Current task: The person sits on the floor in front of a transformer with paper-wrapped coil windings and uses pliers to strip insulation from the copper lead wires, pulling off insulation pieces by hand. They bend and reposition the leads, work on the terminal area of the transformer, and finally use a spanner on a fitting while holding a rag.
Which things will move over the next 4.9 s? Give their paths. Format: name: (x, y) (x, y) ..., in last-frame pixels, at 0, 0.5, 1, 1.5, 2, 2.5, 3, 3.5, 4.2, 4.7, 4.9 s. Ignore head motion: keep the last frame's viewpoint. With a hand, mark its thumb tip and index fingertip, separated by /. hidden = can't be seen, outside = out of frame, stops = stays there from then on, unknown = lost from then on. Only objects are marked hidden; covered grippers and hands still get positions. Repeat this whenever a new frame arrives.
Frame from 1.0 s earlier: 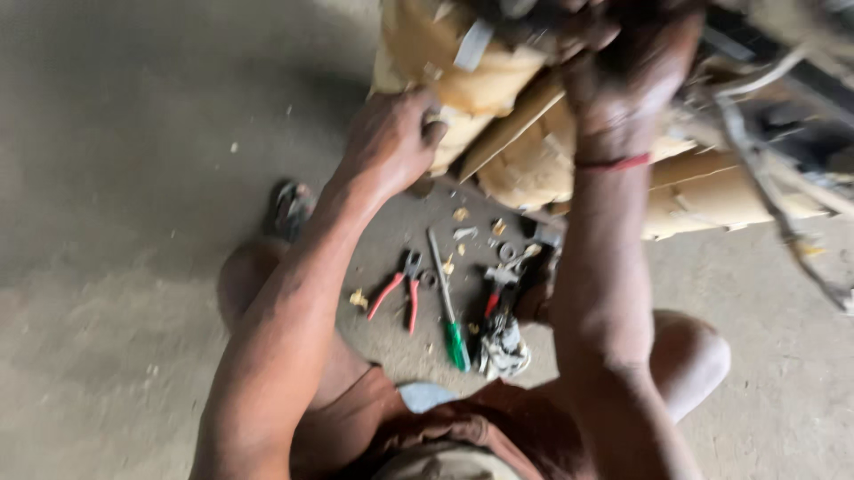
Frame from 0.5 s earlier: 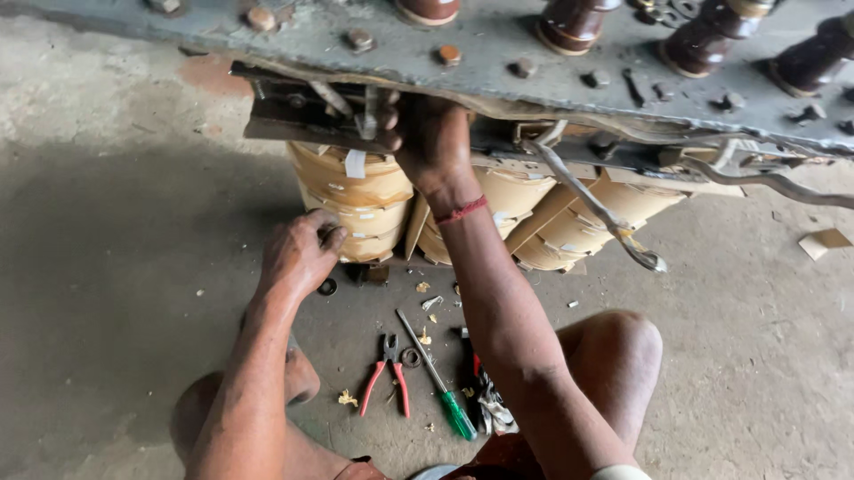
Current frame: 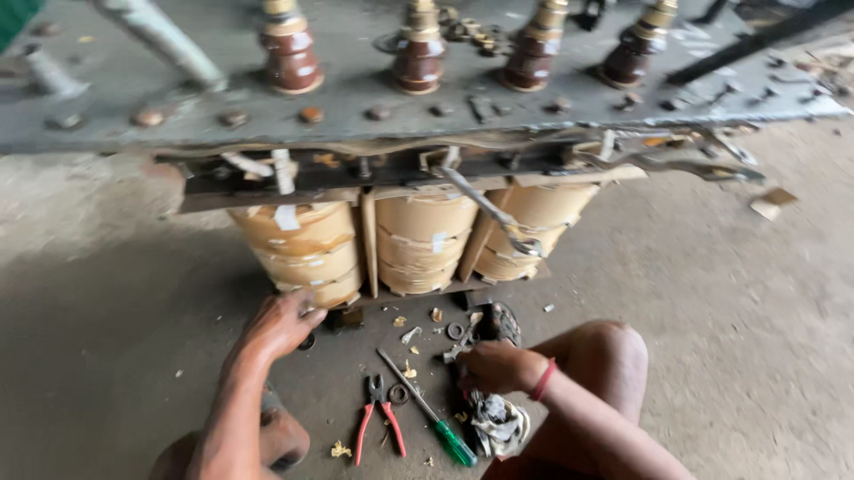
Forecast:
steel open-ended spanner: hidden hidden (480, 369) (480, 369) (479, 361) (468, 270) (405, 268) (374, 196) (420, 215) (421, 326) (405, 374)
stained white and black rag: (498, 425) (498, 425) (499, 433) (435, 446) stops
left hand: (321, 311)/(310, 298) (303, 344)/(294, 326) (300, 363)/(290, 346) (295, 363)/(286, 347) (329, 309)/(320, 298) (327, 159)/(335, 142) (303, 178)/(322, 143) (289, 188)/(329, 150) (288, 177)/(327, 150) (271, 182)/(327, 161) (300, 194)/(325, 166)
right hand: (461, 382)/(463, 373) (540, 312)/(535, 310) (463, 412)/(475, 388) (469, 391)/(476, 390) (465, 361)/(477, 364) (496, 271)/(493, 273) (402, 287)/(385, 289) (359, 201)/(337, 213) (404, 228)/(404, 205) (396, 313)/(379, 321) (383, 347)/(366, 355)

